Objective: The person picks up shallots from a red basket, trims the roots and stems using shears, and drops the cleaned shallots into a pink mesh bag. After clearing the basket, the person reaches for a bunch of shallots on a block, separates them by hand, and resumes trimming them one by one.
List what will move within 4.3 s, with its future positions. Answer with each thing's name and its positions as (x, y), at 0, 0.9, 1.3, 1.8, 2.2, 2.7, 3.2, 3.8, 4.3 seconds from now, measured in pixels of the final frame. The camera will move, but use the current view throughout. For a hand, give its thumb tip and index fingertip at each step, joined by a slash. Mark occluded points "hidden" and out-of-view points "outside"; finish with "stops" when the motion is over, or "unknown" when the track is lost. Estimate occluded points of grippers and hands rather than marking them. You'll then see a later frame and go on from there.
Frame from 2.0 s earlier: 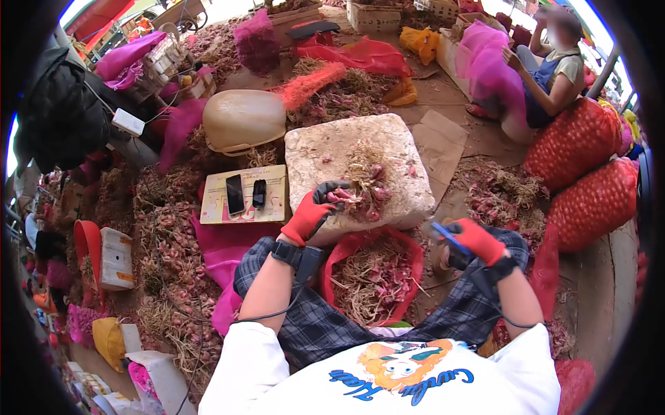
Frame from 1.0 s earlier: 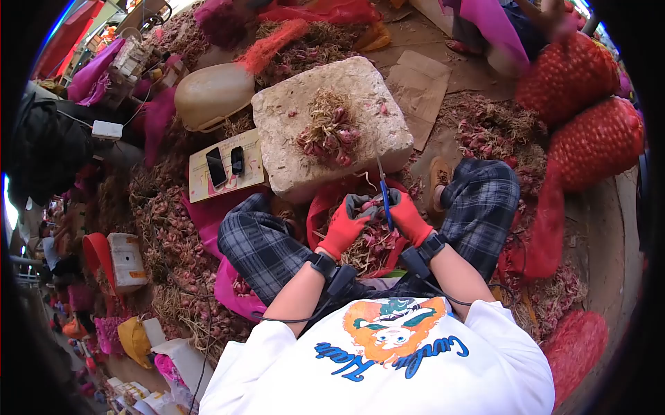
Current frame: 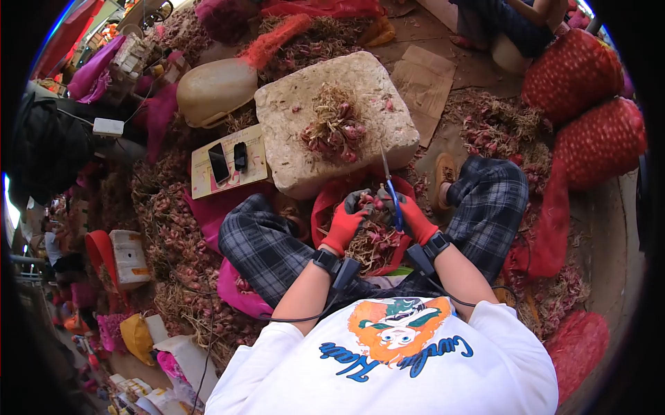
blue-handled shears: (391, 189) (399, 116) (407, 178) (404, 188) (399, 223) (397, 225) (395, 213) (395, 219) (396, 218)
plump red shallot: (366, 202) (349, 195) (356, 190) (359, 198) (363, 197) (363, 212) (366, 204) (358, 201) (360, 202)
small red shallot: (378, 203) (386, 128) stops
left hand: (367, 211)/(369, 196) (338, 187)/(341, 186) (346, 186)/(351, 182) (347, 194)/(357, 197) (349, 192)/(357, 193) (368, 213)/(369, 214) (364, 209)/(367, 201) (356, 202)/(362, 197) (361, 203)/(367, 198)
right hand: (387, 197)/(381, 196) (391, 120)/(388, 121) (399, 186)/(398, 177) (399, 201)/(393, 201) (399, 243)/(402, 231) (399, 241)/(408, 231) (396, 231)/(402, 216) (393, 241)/(406, 218) (395, 239)/(407, 219)

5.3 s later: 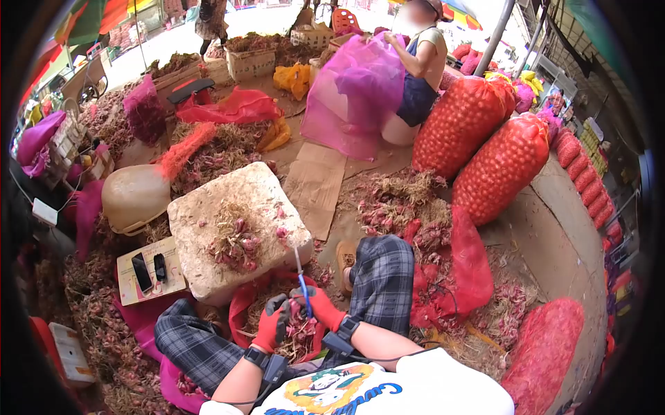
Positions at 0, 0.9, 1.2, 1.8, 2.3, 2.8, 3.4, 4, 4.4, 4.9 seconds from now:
blue-handled shears: (302, 282) (289, 283) (284, 274) (282, 281) (293, 287) (283, 293) (292, 296) (295, 298) (292, 275) (285, 288)
plump red shallot: (288, 301) hidden hidden hidden (247, 277) (261, 283) (262, 283) (261, 279) (284, 292) (275, 293)
left hand: (288, 306)/(293, 307) (291, 297)/(291, 291) (268, 280)/(279, 278) (270, 286)/(282, 287) (234, 271)/(245, 266) (246, 274)/(263, 271) (248, 277)/(261, 272) (252, 277)/(257, 269) (283, 291)/(286, 291) (274, 283)/(266, 273)
right hand: (297, 297)/(293, 294) (290, 298)/(291, 281) (282, 290)/(286, 276) (279, 290)/(279, 277) (295, 305)/(305, 293) (288, 312)/(292, 294) (293, 311)/(298, 301) (297, 312)/(299, 304) (292, 287)/(286, 284) (284, 302)/(278, 297)

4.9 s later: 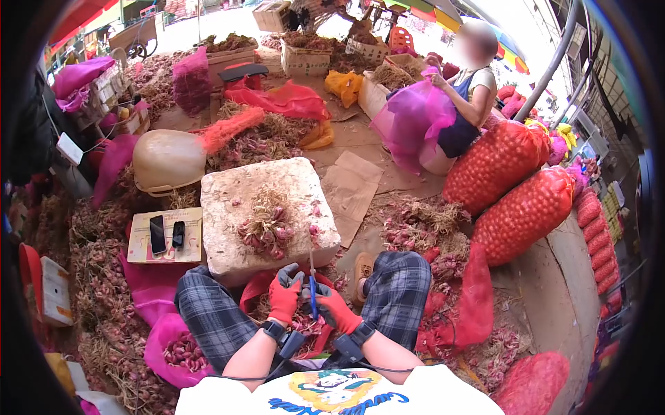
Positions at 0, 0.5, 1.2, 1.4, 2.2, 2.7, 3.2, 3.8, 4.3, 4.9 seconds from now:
blue-handled shears: (313, 282) (314, 281) (334, 283) (346, 255) (334, 267) (334, 250) (323, 234) (320, 269) (317, 268) (302, 281)
plump red shallot: (301, 285) (298, 296) (317, 276) (325, 265) (198, 272) hidden hidden hidden hidden hidden
small red shallot: (314, 230) (314, 230) (314, 230) (314, 230) (314, 230) (314, 230) (318, 243) (308, 281) (296, 283) (290, 281)
left hand: (302, 275)/(296, 265) (286, 269)/(289, 264) (280, 266)/(288, 270) (299, 274)/(300, 262) (208, 286)/(201, 279) (155, 329)/(149, 326) (270, 265)/(276, 261) (306, 282)/(311, 282) (288, 281)/(290, 285) (286, 279)/(292, 276)
right hand: (310, 295)/(304, 289) (309, 295)/(304, 292) (328, 286)/(321, 282) (335, 268)/(329, 261) (322, 274)/(322, 274) (326, 254)/(325, 248) (320, 246)/(317, 241) (316, 283)/(313, 274) (308, 282)/(306, 274) (298, 298)/(295, 289)

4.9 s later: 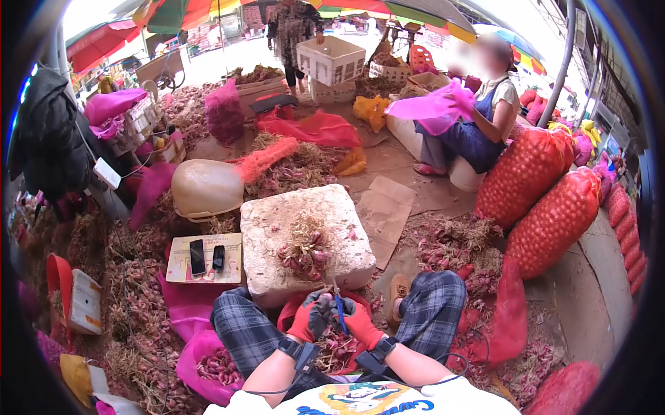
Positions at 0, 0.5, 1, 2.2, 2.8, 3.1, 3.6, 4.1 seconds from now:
blue-handled shears: (338, 299) (358, 292) (369, 285) (355, 315) (355, 315) (364, 295) (368, 296) (370, 299)
small red shallot: (326, 299) (343, 307) (340, 295) (334, 296) (331, 291) (344, 301) stops
left hand: (323, 298)/(329, 294) (342, 311)/(343, 300) (331, 296)/(339, 290) (326, 297)/(333, 292) (322, 292)/(327, 286) (338, 302)/(343, 295) (341, 310)/(347, 297) (342, 311)/(346, 298)
right hand: (333, 314)/(332, 306) (351, 307)/(349, 298) (361, 294)/(359, 291) (354, 327)/(360, 319) (355, 329)/(358, 322) (356, 304)/(359, 293) (355, 306)/(354, 297) (357, 306)/(355, 298)

